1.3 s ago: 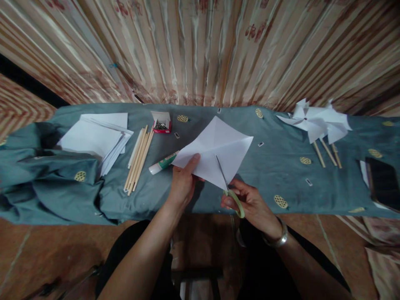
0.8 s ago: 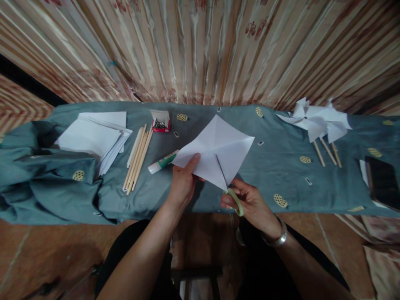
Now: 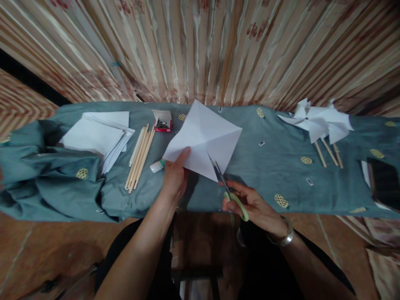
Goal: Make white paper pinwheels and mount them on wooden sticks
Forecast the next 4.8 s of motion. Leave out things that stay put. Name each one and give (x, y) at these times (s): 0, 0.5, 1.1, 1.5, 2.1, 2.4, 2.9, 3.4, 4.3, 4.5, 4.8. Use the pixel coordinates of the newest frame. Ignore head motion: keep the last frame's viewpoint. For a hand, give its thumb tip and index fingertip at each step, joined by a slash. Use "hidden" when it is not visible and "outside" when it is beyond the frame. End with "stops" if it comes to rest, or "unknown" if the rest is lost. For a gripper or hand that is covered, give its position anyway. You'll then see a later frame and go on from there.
white square paper sheet: (204, 142) (225, 174) (227, 152) (217, 145) (203, 139) (204, 140) (206, 141) (203, 140) (203, 141) (205, 143) (206, 143)
green-handled scissors: (225, 185) (274, 164) (253, 160) (249, 166) (219, 196) (218, 194) stops
left hand: (193, 148)/(186, 146) (214, 170)/(210, 165) (246, 181)/(238, 165) (222, 161)/(215, 157) (207, 151)/(200, 149) (209, 152)/(202, 151) (210, 153)/(204, 151) (208, 152)/(202, 150) (209, 153)/(203, 152) stops
right hand: (225, 206)/(219, 189) (255, 183)/(259, 164) (238, 165)/(245, 157) (230, 175)/(236, 168) (216, 211)/(211, 208) (215, 207)/(210, 203) (216, 209)/(211, 203) (212, 210)/(210, 202) (212, 209)/(210, 201) stops

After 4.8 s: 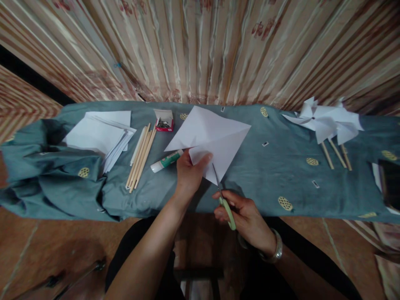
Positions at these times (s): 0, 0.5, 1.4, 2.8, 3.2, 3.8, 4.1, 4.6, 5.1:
white square paper sheet: (208, 142) (212, 144) (214, 146) (219, 150) (219, 150) (218, 150) (218, 150) (207, 145) (218, 162)
green-handled scissors: (221, 193) (222, 191) (224, 188) hidden (227, 187) (227, 187) (227, 187) (227, 192) (278, 163)
left hand: (211, 154)/(207, 153) (210, 159)/(208, 156) (213, 161)/(210, 156) (218, 166)/(213, 160) (218, 166)/(213, 160) (218, 166)/(213, 160) (218, 167)/(213, 161) (208, 159)/(203, 152) (214, 175)/(209, 166)
right hand: (213, 209)/(212, 202) (215, 206)/(213, 199) (217, 202)/(214, 195) unknown

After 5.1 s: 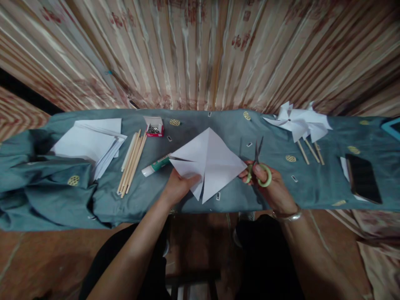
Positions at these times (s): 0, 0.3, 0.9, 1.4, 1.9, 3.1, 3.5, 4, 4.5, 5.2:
white square paper sheet: (206, 163) (214, 174) (207, 151) (183, 139) (184, 139) (193, 143) (192, 142) stops
green-handled scissors: (256, 162) (243, 164) (237, 158) (212, 188) stops
left hand: (201, 176)/(198, 168) (208, 183)/(206, 180) (212, 170)/(207, 163) (190, 158)/(185, 154) (191, 158)/(187, 154) (197, 163)/(193, 158) stops
right hand: (251, 167)/(242, 167) (233, 177)/(233, 173) (224, 164)/(227, 165) (209, 203)/(203, 197) (210, 203)/(207, 201) (209, 201)/(205, 198) (208, 201)/(206, 199) (209, 200)/(205, 199) (208, 201)/(206, 200) (207, 203)/(205, 197)

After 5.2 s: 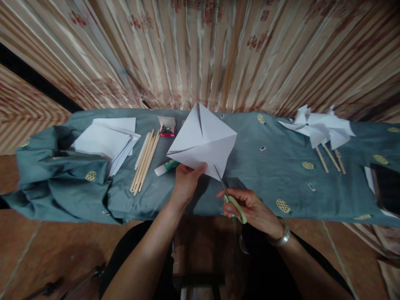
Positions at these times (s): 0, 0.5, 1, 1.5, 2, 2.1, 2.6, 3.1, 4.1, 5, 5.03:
white square paper sheet: (204, 142) (206, 144) (208, 145) (209, 147) (210, 149) (210, 149) (212, 150) (214, 151) stops
left hand: (209, 163)/(204, 158) (210, 166)/(206, 160) (211, 166)/(207, 163) (213, 167)/(208, 162) (214, 169)/(210, 164) (215, 170)/(211, 164) (217, 171)/(213, 166) (219, 173)/(214, 166) (217, 167)/(210, 159) stops

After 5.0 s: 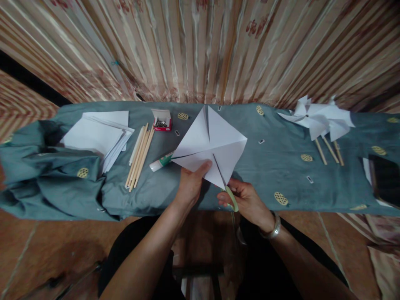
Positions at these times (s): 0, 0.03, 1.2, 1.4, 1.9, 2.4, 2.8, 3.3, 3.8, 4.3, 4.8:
white square paper sheet: (210, 148) (210, 148) (209, 147) (207, 146) (206, 152) (224, 170) (221, 157) (201, 147) (196, 141) (200, 144) (201, 144)
green-handled scissors: (224, 183) (224, 183) (224, 185) (223, 185) (261, 174) (259, 165) (252, 160) (238, 166) (225, 185) stops
left hand: (213, 162)/(206, 153) (213, 162)/(206, 153) (213, 161)/(206, 155) (211, 160)/(204, 154) (206, 164)/(200, 157) (219, 177)/(218, 172) (222, 171)/(223, 164) (210, 165)/(203, 156) (204, 159)/(198, 150) (207, 161)/(201, 154) (208, 161)/(201, 153)
right hand: (214, 198)/(214, 192) (214, 198)/(214, 192) (213, 197)/(214, 192) (214, 199)/(214, 192) (262, 182)/(249, 181) (247, 179)/(247, 171) (234, 170)/(238, 163) (232, 172)/(226, 177) (226, 199)/(218, 198) stops

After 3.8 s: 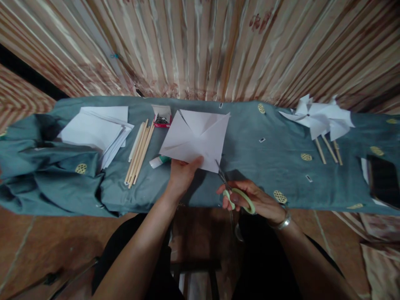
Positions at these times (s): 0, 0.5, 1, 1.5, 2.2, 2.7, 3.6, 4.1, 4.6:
white square paper sheet: (197, 138) (201, 141) (202, 142) (201, 142) (202, 142) (204, 143) stops
left hand: (205, 156)/(199, 147) (208, 158)/(202, 151) (209, 159)/(202, 151) (208, 158)/(201, 149) (209, 160)/(202, 151) (209, 161)/(203, 152) (211, 164)/(204, 153) stops

